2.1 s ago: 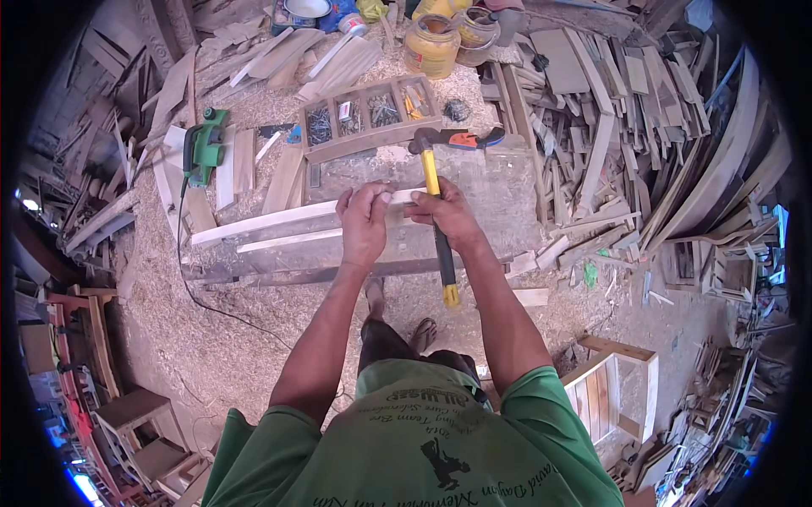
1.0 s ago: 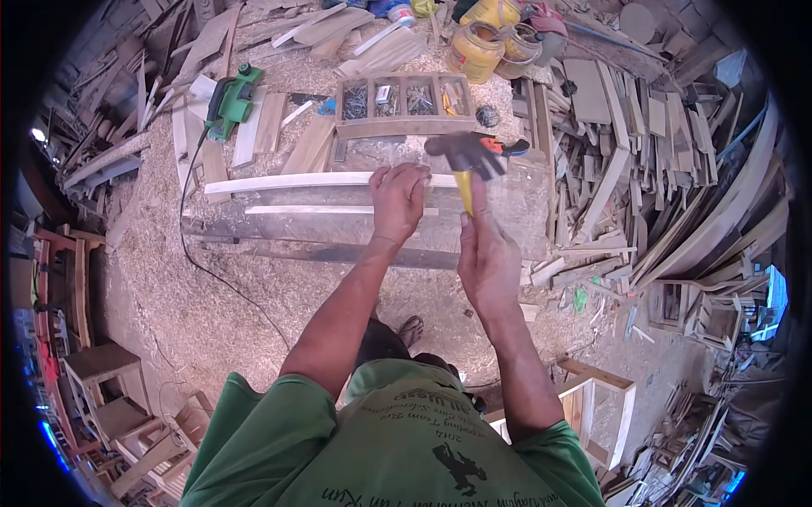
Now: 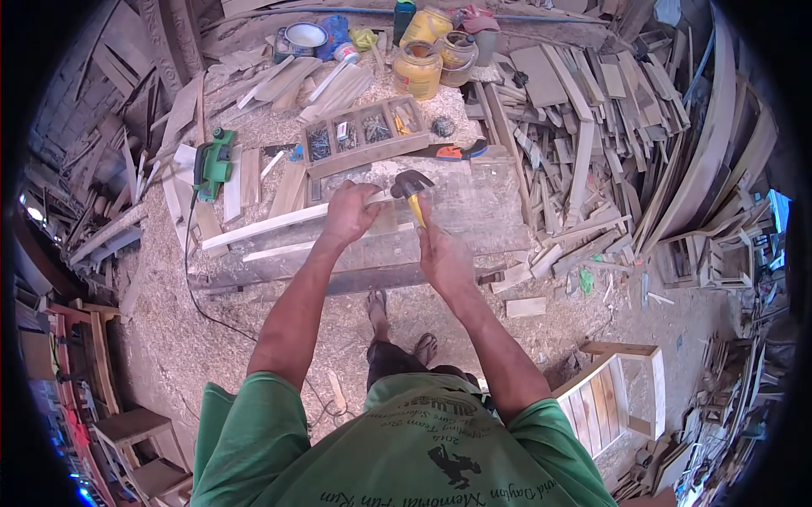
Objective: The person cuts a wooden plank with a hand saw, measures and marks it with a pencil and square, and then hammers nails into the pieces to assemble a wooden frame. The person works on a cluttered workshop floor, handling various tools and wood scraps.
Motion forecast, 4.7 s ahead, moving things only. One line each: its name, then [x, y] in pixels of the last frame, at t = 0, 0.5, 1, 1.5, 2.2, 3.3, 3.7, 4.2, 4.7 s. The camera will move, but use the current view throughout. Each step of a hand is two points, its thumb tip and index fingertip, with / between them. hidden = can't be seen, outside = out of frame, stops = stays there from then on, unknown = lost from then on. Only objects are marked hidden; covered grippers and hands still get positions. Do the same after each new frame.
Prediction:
claw hammer with yellow and black handle: [417, 212] [427, 204] [422, 196] [408, 197] [428, 199] [420, 204] [444, 234] [440, 236] [401, 190]
right hand: [422, 234]/[424, 195] [426, 223]/[435, 182] [424, 214]/[431, 169] [415, 211]/[418, 166] [429, 221]/[431, 181] [427, 228]/[429, 190] [439, 225]/[451, 206] [431, 232]/[442, 204] [414, 206]/[402, 164]

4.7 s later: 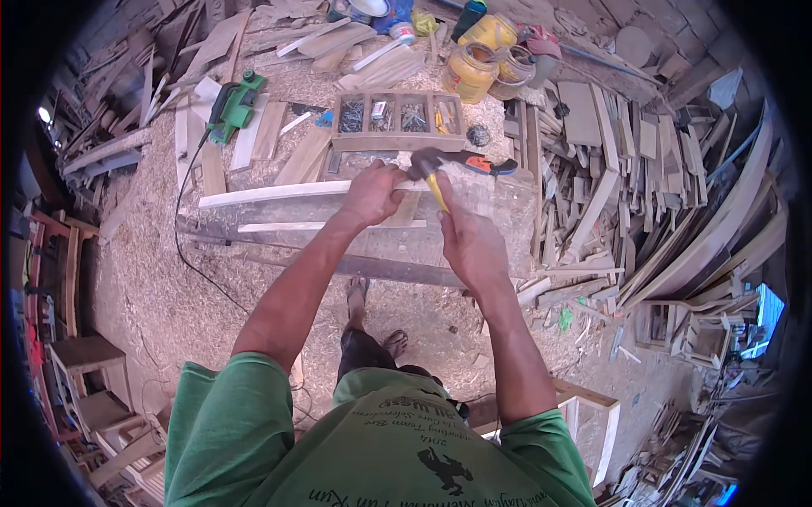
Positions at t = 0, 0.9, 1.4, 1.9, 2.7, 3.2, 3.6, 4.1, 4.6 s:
claw hammer with yellow and black handle: [438, 194] [479, 193] [494, 178] [451, 194] [501, 225] [455, 210] [440, 215] [449, 247] [429, 236]
left hand: [400, 195]/[406, 178] [402, 199]/[407, 184] [385, 199]/[388, 184] [387, 204]/[391, 189] [388, 204]/[391, 192] [389, 206]/[392, 194] [390, 206]/[394, 196] [377, 174]/[383, 169] [337, 124]/[335, 122]
right hand: [446, 214]/[448, 168] [464, 218]/[474, 175] [479, 213]/[503, 164] [454, 215]/[462, 173] [467, 236]/[484, 200] [460, 232]/[479, 189] [453, 246]/[467, 208] [444, 268]/[451, 250] [418, 269]/[434, 240]

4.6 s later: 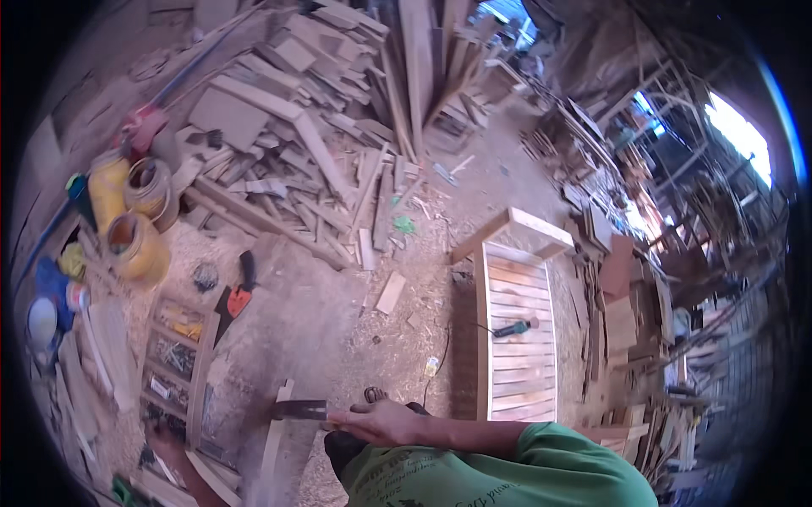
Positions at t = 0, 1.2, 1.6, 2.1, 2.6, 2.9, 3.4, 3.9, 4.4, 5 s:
claw hammer with yellow and black handle: [317, 412] [311, 406] [313, 406] [315, 436] [306, 435] [303, 403] [434, 393] [350, 420] [283, 444] [393, 410]
small metal nail: hidden [257, 467] [267, 445] [268, 439] [266, 434] [265, 434] [265, 434] [265, 434] [265, 434] hidden
left hand: [160, 418]/[158, 418] [255, 463]/[249, 463] [266, 440]/[262, 435] [268, 435]/[261, 429] [270, 431]/[261, 426] [267, 428]/[253, 424] [267, 425]/[251, 420] stops
right hand: [349, 430]/[324, 411] [339, 413]/[312, 396] [340, 412]/[311, 395] [350, 435]/[317, 428] [341, 433]/[305, 427] [333, 408]/[301, 395] [397, 453]/[389, 426] [370, 460]/[341, 414] [342, 442]/[301, 433] [373, 451]/[344, 435]

